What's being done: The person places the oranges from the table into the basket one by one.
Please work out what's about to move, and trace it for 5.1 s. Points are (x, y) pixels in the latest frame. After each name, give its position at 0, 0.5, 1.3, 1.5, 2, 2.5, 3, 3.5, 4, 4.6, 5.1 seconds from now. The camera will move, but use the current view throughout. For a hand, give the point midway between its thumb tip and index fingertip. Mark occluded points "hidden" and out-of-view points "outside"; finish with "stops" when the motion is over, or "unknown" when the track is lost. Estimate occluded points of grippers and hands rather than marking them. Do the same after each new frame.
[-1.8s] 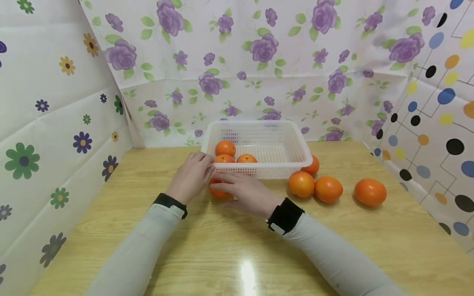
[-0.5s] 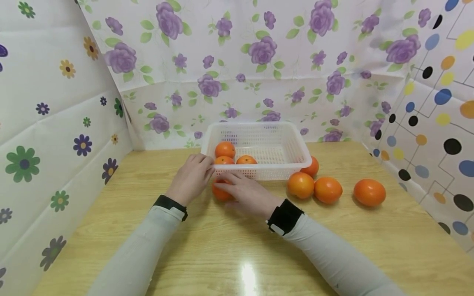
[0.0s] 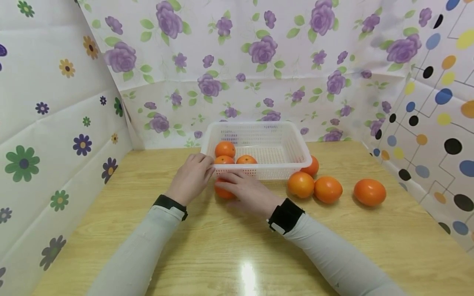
orange: (226, 189) (225, 194) (230, 197) (232, 197) (238, 197) (243, 188) (252, 169) (252, 160) (254, 150) (253, 139) (252, 136)
right hand: (219, 194) (219, 197) (222, 199) (224, 199) (229, 199) (234, 191) (242, 173) (243, 163) (244, 152) (245, 140) (243, 137)

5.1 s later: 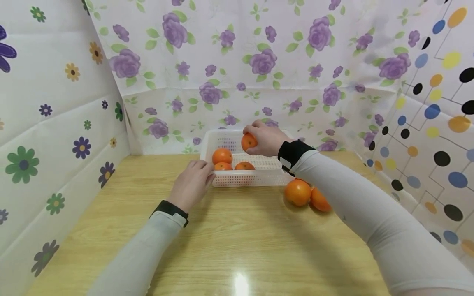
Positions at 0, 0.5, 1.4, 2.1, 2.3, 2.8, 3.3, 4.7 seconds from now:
orange: (251, 143) (248, 145) (244, 146) (243, 148) (243, 149) (245, 150) (245, 151) (243, 157)
right hand: (243, 143) (240, 144) (237, 145) (236, 146) (237, 146) (238, 147) (238, 147) (238, 152)

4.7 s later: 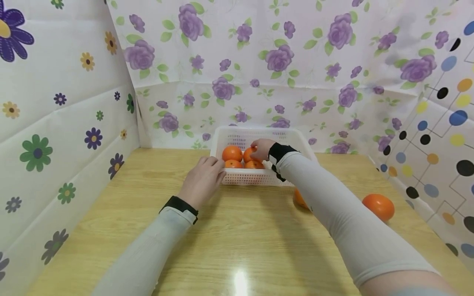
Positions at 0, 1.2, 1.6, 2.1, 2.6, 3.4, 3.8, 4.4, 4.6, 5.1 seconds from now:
right hand: (248, 151) (249, 145) (246, 143) (255, 149) (268, 165) (298, 190) (313, 197) (320, 200) (322, 199) (326, 199)

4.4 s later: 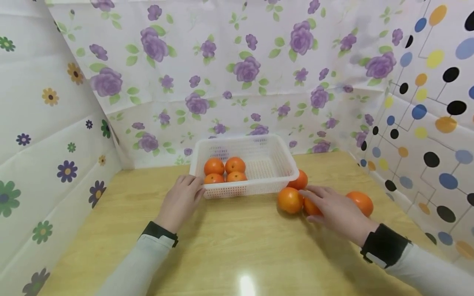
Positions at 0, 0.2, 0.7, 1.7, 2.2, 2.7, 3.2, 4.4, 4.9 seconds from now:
orange: (315, 206) (315, 206) (315, 206) (316, 205) (318, 202) (319, 199) (320, 193) (274, 154) (265, 152)
right hand: (298, 205) (300, 203) (305, 202) (307, 203) (310, 202) (311, 201) (311, 195) (267, 155) (260, 153)

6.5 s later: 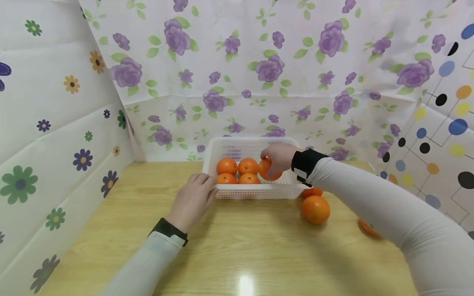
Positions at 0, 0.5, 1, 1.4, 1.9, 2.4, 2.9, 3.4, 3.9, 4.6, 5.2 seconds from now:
orange: (270, 169) (268, 173) (267, 176) (267, 180) (268, 183) (269, 182) (277, 192) stops
right hand: (262, 168) (262, 173) (262, 175) (263, 178) (264, 180) (264, 179) (266, 176) (275, 169) (290, 167) (320, 187) (345, 211)

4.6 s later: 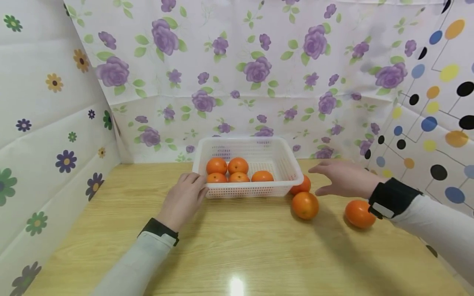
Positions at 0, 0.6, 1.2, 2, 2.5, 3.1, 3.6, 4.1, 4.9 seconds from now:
right hand: (307, 184) (331, 206) (343, 216) (345, 217) (347, 216) (347, 213) (346, 214) (346, 214) (345, 210)

